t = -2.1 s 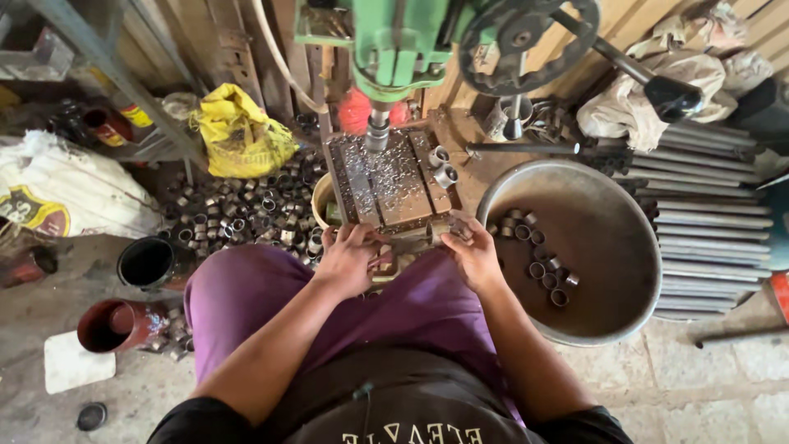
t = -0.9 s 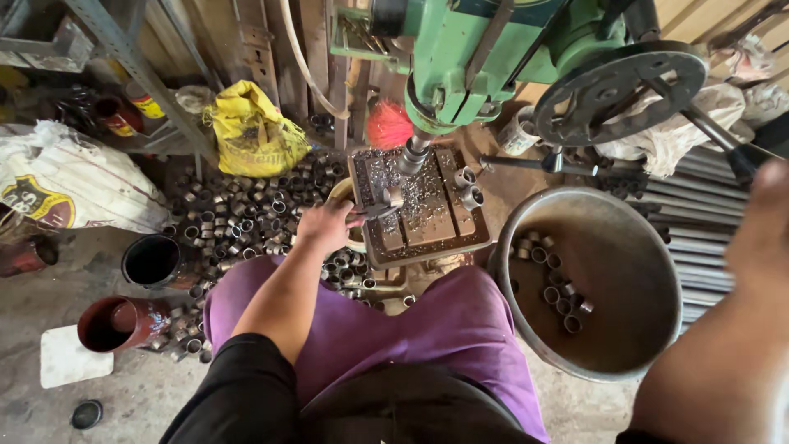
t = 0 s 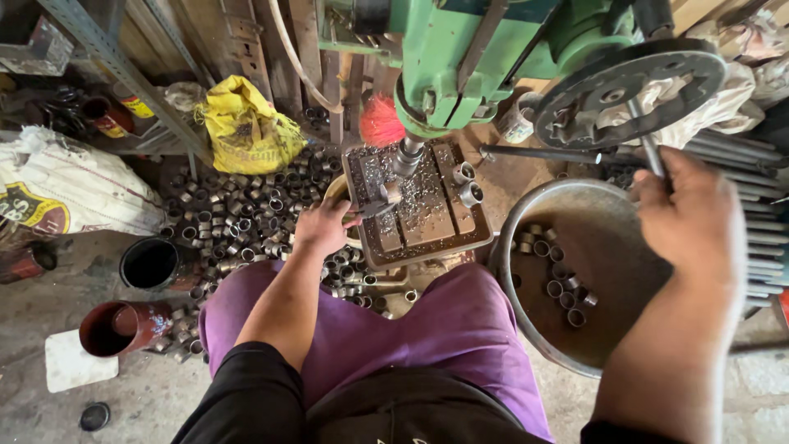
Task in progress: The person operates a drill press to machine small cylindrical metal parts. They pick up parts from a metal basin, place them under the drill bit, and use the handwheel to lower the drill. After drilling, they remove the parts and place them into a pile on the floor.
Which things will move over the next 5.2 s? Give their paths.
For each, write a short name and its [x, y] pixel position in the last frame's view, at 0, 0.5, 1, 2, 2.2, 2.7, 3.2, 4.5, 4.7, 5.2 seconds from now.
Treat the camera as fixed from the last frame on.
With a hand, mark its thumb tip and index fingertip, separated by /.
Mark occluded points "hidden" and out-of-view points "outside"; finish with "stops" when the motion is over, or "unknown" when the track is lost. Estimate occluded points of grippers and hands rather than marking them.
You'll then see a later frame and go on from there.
right hand: [638, 177]/[644, 167] [595, 170]/[601, 163] [586, 165]/[591, 158] [577, 163]/[585, 151] [570, 164]/[578, 156] [628, 49]/[595, 41] [617, 86]/[600, 72] [587, 174]/[582, 165] [586, 170]/[594, 161] [647, 185]/[757, 198]

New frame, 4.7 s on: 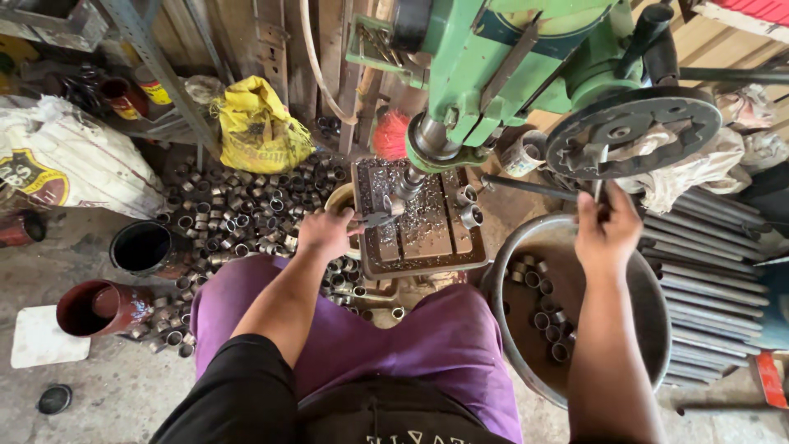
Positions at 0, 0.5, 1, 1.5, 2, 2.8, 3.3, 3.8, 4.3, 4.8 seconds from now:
red-handled pliers: [370, 221] [372, 219] [347, 214] [274, 223] [294, 216] [378, 241] [417, 263] [414, 262] [379, 227] [380, 221]
black drill press handwheel with feed levers: [626, 134] [644, 127] [644, 127] [644, 127] [644, 127] [644, 127] [644, 127] [644, 127] [644, 127] [650, 146]
small cylindrical metal sleeve: [394, 206] [398, 202] [379, 186] hidden hidden hidden hidden hidden hidden hidden
small cylindrical metal sleeve: hidden hidden hidden hidden hidden [527, 272] [460, 261] [447, 255] [405, 213] [405, 207]
left hand: [359, 227]/[346, 219] [362, 225]/[353, 217] [338, 233]/[346, 216] [291, 237]/[284, 223] [288, 244]/[283, 226] [370, 256]/[371, 252] [400, 272]/[403, 261] [385, 266]/[399, 259] [372, 233]/[361, 221] [373, 229]/[363, 218]
right hand: [592, 196]/[600, 188] [649, 215]/[754, 236] [618, 261]/[671, 259] [602, 305]/[607, 303] [542, 313]/[552, 316] [545, 272]/[541, 264] [470, 249]/[466, 247] [462, 240]/[458, 239] [599, 247]/[609, 231] [642, 209]/[645, 194]

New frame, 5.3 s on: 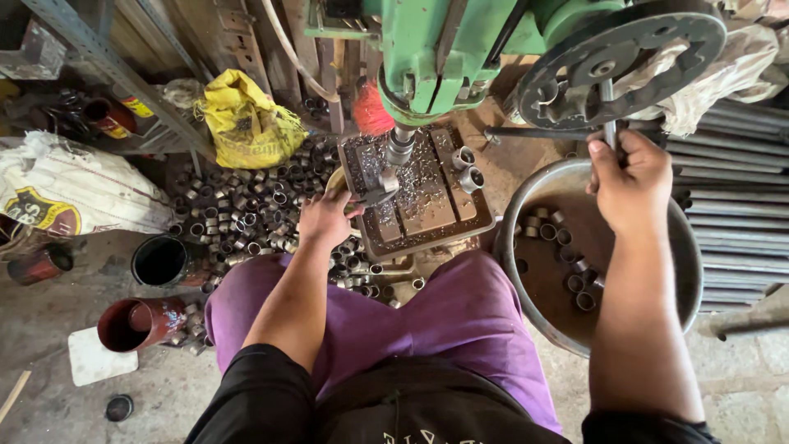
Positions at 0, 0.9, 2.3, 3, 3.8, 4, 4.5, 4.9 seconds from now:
black drill press handwheel with feed levers: [614, 70] [627, 78] [632, 74] [643, 83] [611, 69] [611, 71] [621, 73] [612, 67]
left hand: [359, 209]/[350, 198] [344, 221]/[347, 202] [349, 216]/[348, 204] [359, 210]/[348, 201] [354, 210]/[346, 198] stops
right hand: [595, 143]/[591, 147] [587, 149]/[588, 157] [579, 139]/[574, 152] [601, 64]/[590, 60] [609, 149]/[605, 134] [607, 154]/[603, 137] [599, 154]/[598, 155] [624, 153]/[637, 132]

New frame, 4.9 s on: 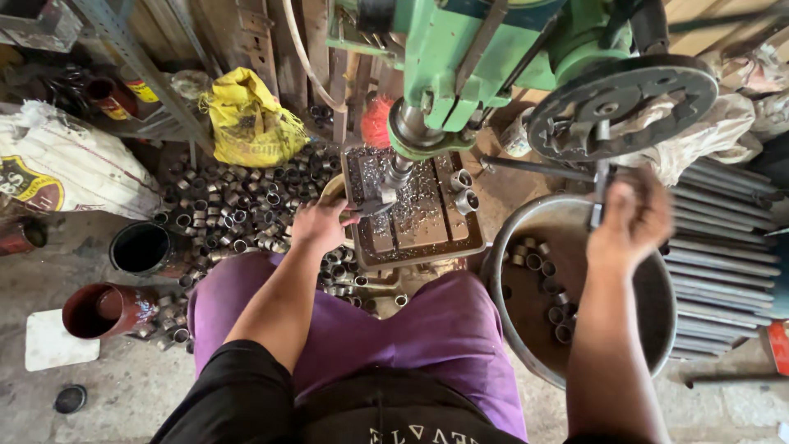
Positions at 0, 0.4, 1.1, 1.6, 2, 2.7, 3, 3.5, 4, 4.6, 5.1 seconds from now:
red-handled pliers: [365, 211] [358, 207] [274, 229] [287, 208] [289, 220] [315, 213] [358, 241] [413, 266] [406, 262] [380, 243] [361, 209]
black drill press handwheel with feed levers: [616, 109] [612, 116] [612, 116] [612, 116] [612, 116] [612, 116] [612, 116] [612, 116] [612, 116] [612, 116] [633, 111]
small cylindrical metal sleeve: hidden hidden hidden hidden hidden [546, 298] [511, 266] [458, 253] [450, 253] [412, 232] [384, 195]
left hand: [352, 218]/[344, 207] [340, 222]/[342, 198] [276, 239]/[272, 222] [284, 225]/[267, 212] [287, 237]/[274, 227] [300, 245]/[300, 226] [329, 264]/[345, 257] [391, 290]/[399, 274] [385, 273]/[389, 263] [363, 249]/[352, 234] [352, 218]/[341, 206]
right hand: [619, 189]/[633, 171] [647, 213]/outside [548, 314]/[558, 314] [543, 329]/[552, 329] [537, 334]/[546, 334] [549, 286]/[547, 284] [529, 264]/[520, 256] [465, 257]/[471, 239] [460, 249]/[464, 237] [485, 242]/[486, 236] [734, 165]/[715, 176]

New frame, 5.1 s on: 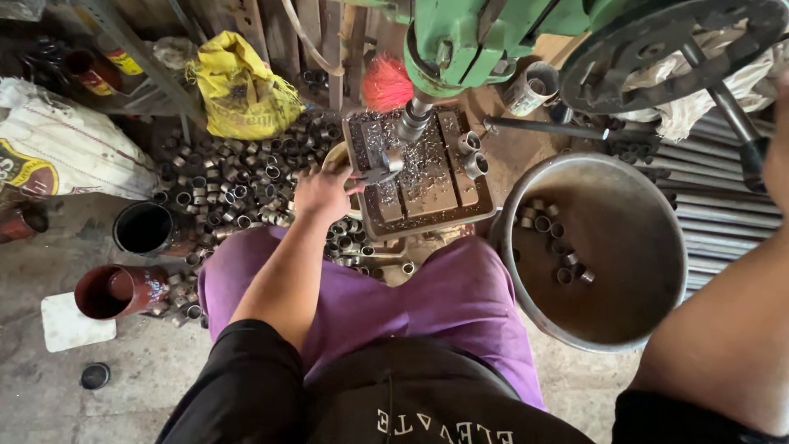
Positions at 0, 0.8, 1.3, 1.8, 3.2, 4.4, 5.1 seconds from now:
black drill press handwheel with feed levers: [666, 52] [654, 62] [640, 55] [644, 57] [652, 53] [651, 59] [645, 53]
right hand: [771, 106]/[748, 120] [613, 137]/[615, 141] [604, 128]/[610, 135] [601, 130]/[607, 133] [597, 123]/[597, 123] [627, 138]/[618, 125] [623, 132]/[621, 135]

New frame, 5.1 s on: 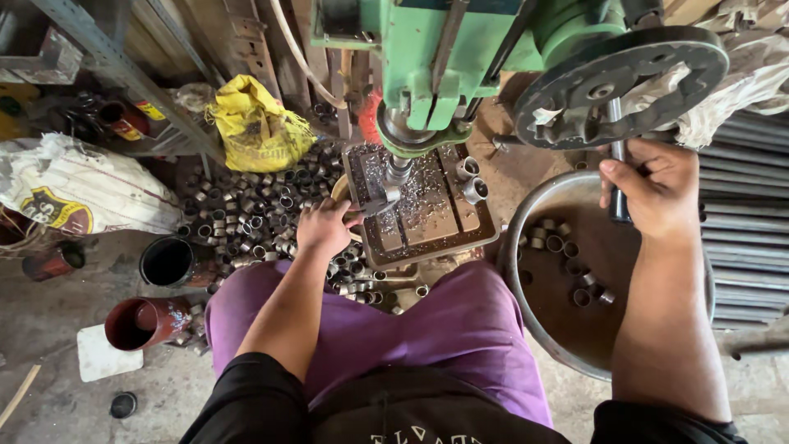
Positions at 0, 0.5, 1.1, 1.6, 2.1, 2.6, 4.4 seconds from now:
red-handled pliers: [370, 210] [368, 213] [342, 215] [261, 239] [306, 212] [371, 236] [370, 211]
black drill press handwheel with feed levers: [614, 92] [611, 91] [603, 105] [603, 105] [603, 105] [603, 105] [642, 91]
small cylindrical metal sleeve: [392, 194] [391, 195] [367, 194] hidden hidden hidden hidden
small cylindrical metal sleeve: hidden hidden hidden hidden [574, 271] [526, 250] [394, 193]
left hand: [359, 217]/[347, 208] [359, 220]/[346, 213] [322, 236]/[321, 211] [277, 249]/[262, 233] [297, 231]/[286, 222] [354, 250]/[353, 248] [362, 222]/[348, 212]
right hand: [608, 163]/[606, 166] [667, 199]/[724, 172] [709, 233]/[761, 214] [569, 292]/[575, 292] [561, 269]/[566, 265] [547, 238]/[533, 240] [728, 163]/[730, 178]

